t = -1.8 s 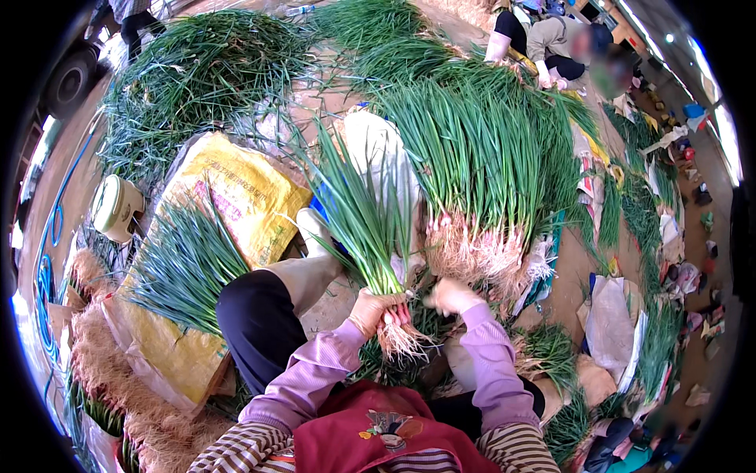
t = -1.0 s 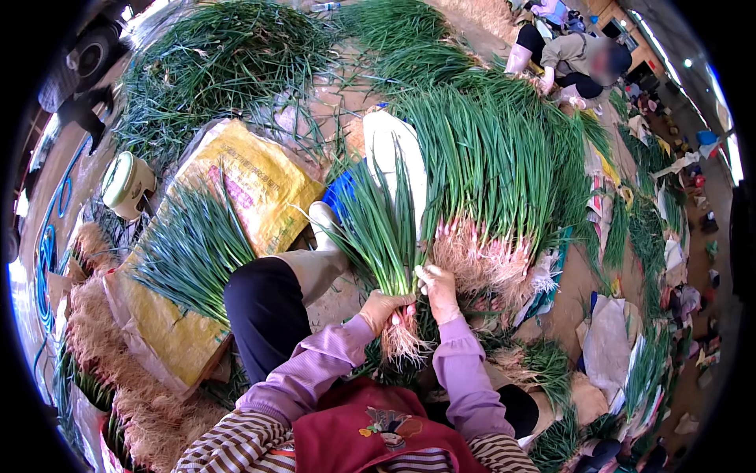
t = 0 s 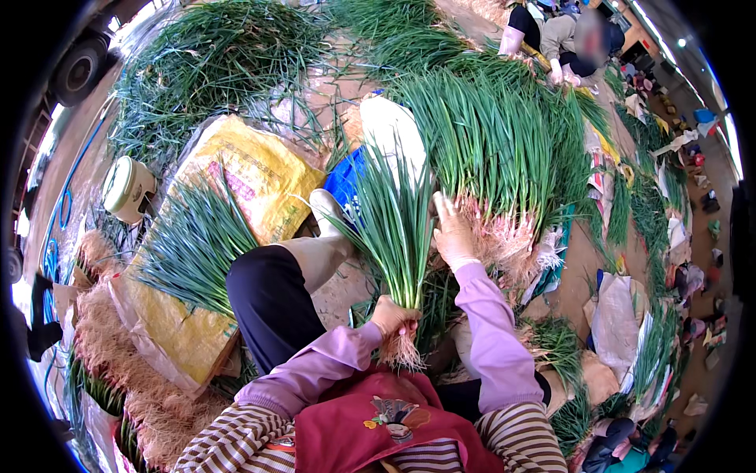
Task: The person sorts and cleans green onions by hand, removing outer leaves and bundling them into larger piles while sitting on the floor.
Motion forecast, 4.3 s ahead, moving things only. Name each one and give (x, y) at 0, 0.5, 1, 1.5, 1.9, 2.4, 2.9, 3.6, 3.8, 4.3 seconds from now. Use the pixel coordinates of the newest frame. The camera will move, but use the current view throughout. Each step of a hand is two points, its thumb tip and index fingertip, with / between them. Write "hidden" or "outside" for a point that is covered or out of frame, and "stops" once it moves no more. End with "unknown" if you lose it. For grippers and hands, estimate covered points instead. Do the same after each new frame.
large bunch of green onions: (399, 258) (384, 250) (400, 250) (410, 263) (409, 262) (408, 262) (394, 251) (415, 230) (413, 224) (408, 238)
small bunch of green onions: hidden hidden hidden (450, 252) (452, 255) (445, 256) (455, 239) (555, 278) (544, 290) (544, 290)
left hand: (420, 314)/(415, 320) (411, 285)/(407, 296) (424, 291)/(418, 301) (426, 309)/(429, 305) (415, 293)/(440, 291) (413, 294)/(435, 287) (407, 291)/(417, 297) (427, 289)/(428, 282) (425, 268)/(430, 268) (434, 282)/(434, 279)
right hand: (438, 221)/(439, 198) (474, 308)/(469, 305) (493, 321)/(505, 313) (447, 283)/(442, 283) (458, 287)/(451, 281) (433, 294)/(437, 287) (451, 287)/(457, 278) (533, 286)/(532, 289) (539, 251)/(540, 243) (448, 261)/(448, 263)

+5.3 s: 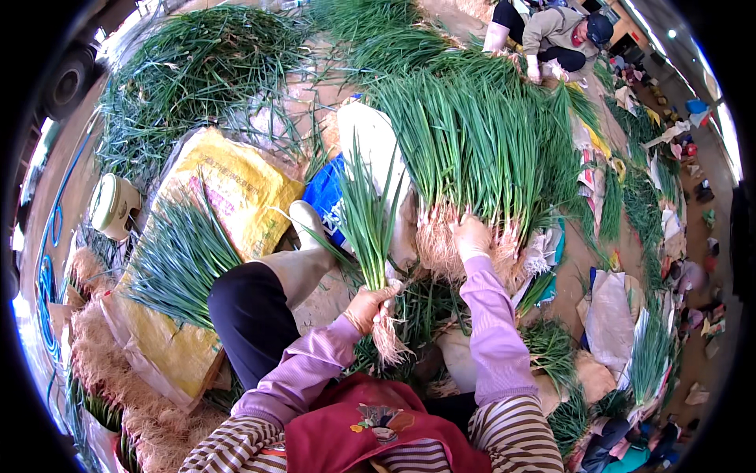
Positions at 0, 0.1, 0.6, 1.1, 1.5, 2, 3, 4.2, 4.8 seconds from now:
large bunch of green onions: (371, 246) (364, 251) (371, 257) (376, 263) (357, 244) (375, 257) (313, 234) (352, 256) (348, 257)
left hand: (398, 287)/(399, 287) (395, 285)/(399, 279) (402, 299)/(399, 307) (403, 307)/(402, 309) (393, 286)/(393, 280) (404, 291)/(403, 296) (342, 264)/(344, 251) (390, 291)/(389, 290) (386, 299)/(383, 299)
right hand: (458, 222)/(466, 226) (447, 240)/(452, 245) (416, 272)/(410, 277) (417, 261)/(408, 264) (455, 225)/(458, 225) (414, 294)/(410, 302) (422, 226)/(429, 218) (432, 261)/(435, 261) (398, 319)/(404, 318)

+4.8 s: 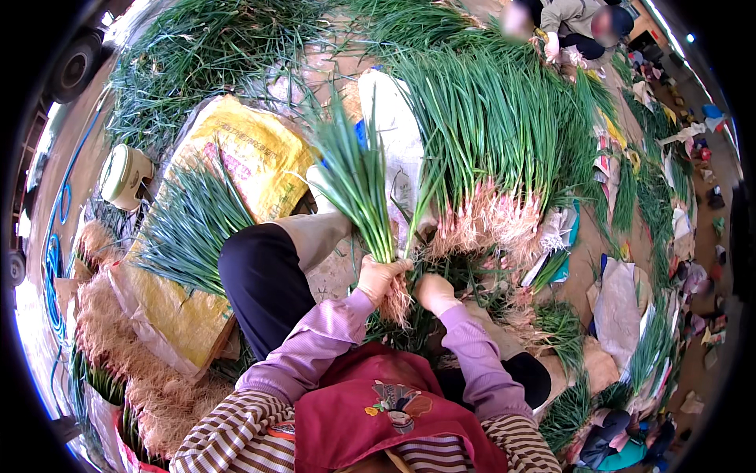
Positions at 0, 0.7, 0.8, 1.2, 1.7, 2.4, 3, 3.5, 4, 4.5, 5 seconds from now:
large bunch of green onions: (372, 219) (381, 228) (383, 229) (374, 222) (384, 225) (384, 235) (372, 223) (384, 225) (386, 230) (385, 228) (395, 230)
right hand: (417, 287)/(422, 288) (423, 251)/(425, 260) (421, 238)/(418, 245) (433, 256)/(441, 260) (431, 238)/(430, 243) (427, 243)/(421, 249) (436, 240)/(440, 244) (423, 251)/(422, 254) (442, 237)/(448, 210) (434, 259)/(446, 256) (426, 250)/(422, 255)

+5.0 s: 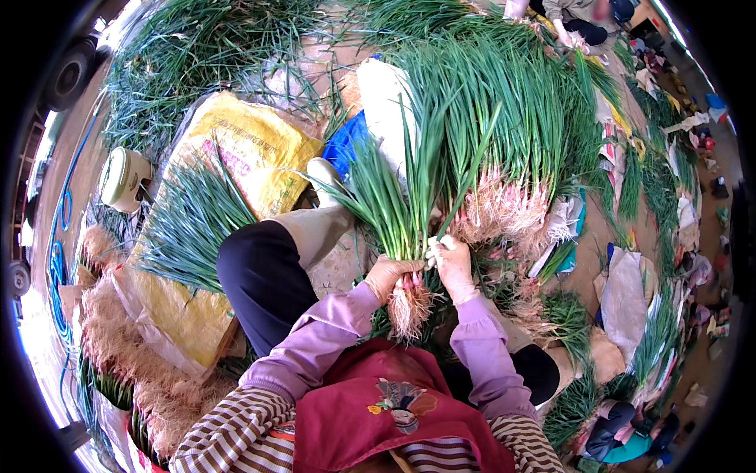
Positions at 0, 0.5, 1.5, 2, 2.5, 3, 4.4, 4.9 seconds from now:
large bunch of green onions: (399, 222) (358, 207) (385, 215) (380, 215) (391, 223) (391, 222) (378, 217) (392, 201)
left hand: (421, 261)/(420, 268) (407, 250)/(403, 253) (405, 252)/(410, 248) (404, 255)/(408, 256) (413, 262)/(418, 260) (409, 262)/(411, 268) (384, 251)/(399, 247) (393, 247)/(404, 245)
right hand: (432, 242)/(428, 247) (453, 215)/(453, 221) (433, 289)/(444, 291) (456, 218)/(453, 220) (421, 244)/(415, 251) (414, 243)/(410, 246) (426, 293)/(430, 291) (381, 218)/(383, 214)

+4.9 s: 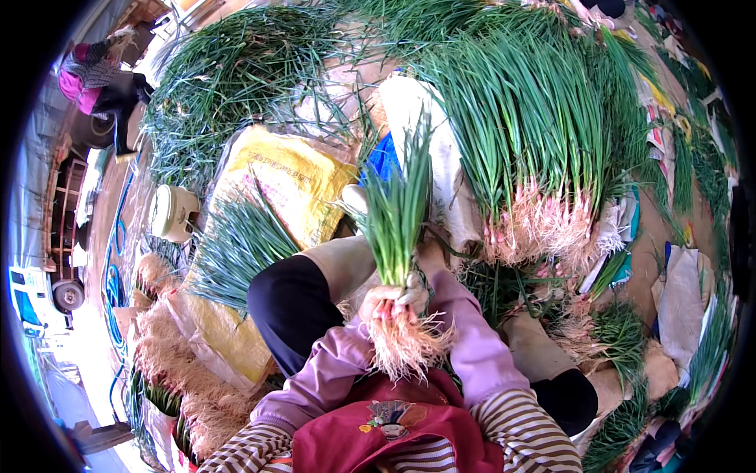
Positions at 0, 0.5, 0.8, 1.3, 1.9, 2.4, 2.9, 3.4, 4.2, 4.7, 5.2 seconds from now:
large bunch of green onions: (395, 242) (404, 261) (406, 267) (403, 258) (403, 256) (399, 264) (401, 262) (407, 268) (406, 273) (397, 260) (407, 258)
left hand: (400, 290)/(413, 286) (424, 302)/(435, 300) (427, 309)/(431, 307) (428, 310)/(433, 303) (431, 302)/(437, 290) (420, 303)/(424, 305) (424, 303)/(430, 294) (426, 304)/(427, 310) (420, 309)/(426, 308) (419, 302)/(428, 289) (425, 297)/(436, 297)
right hand: (411, 246)/(413, 241) (464, 263)/(454, 257) (457, 285)/(459, 285) (476, 222)/(491, 226) (484, 204)/(486, 206) (456, 291)/(459, 287) (476, 225)/(484, 233) (465, 273)/(464, 280) (427, 296)/(437, 298) (471, 227)/(483, 230) (473, 331)/(477, 327)

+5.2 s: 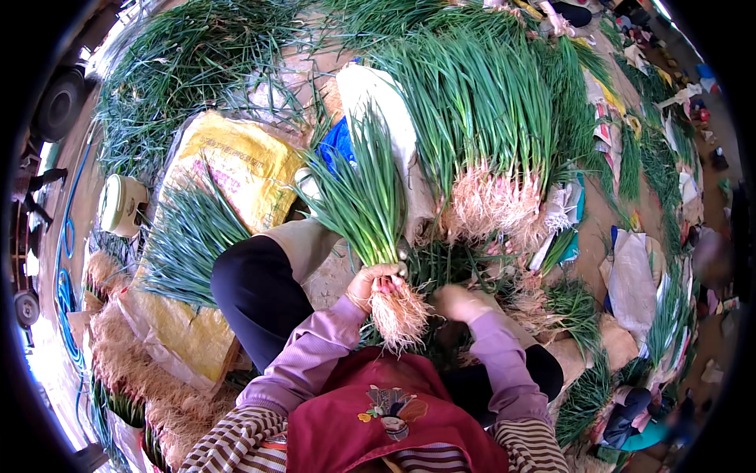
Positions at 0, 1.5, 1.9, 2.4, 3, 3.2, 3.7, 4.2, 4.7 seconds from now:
right hand: (435, 305)/(438, 302) (435, 284)/(437, 286) (443, 202)/(448, 204) (424, 240)/(425, 250) (433, 225)/(439, 227) (437, 198)/(445, 202) (425, 239)/(420, 251) (445, 212)/(448, 216) (430, 232)/(433, 232)

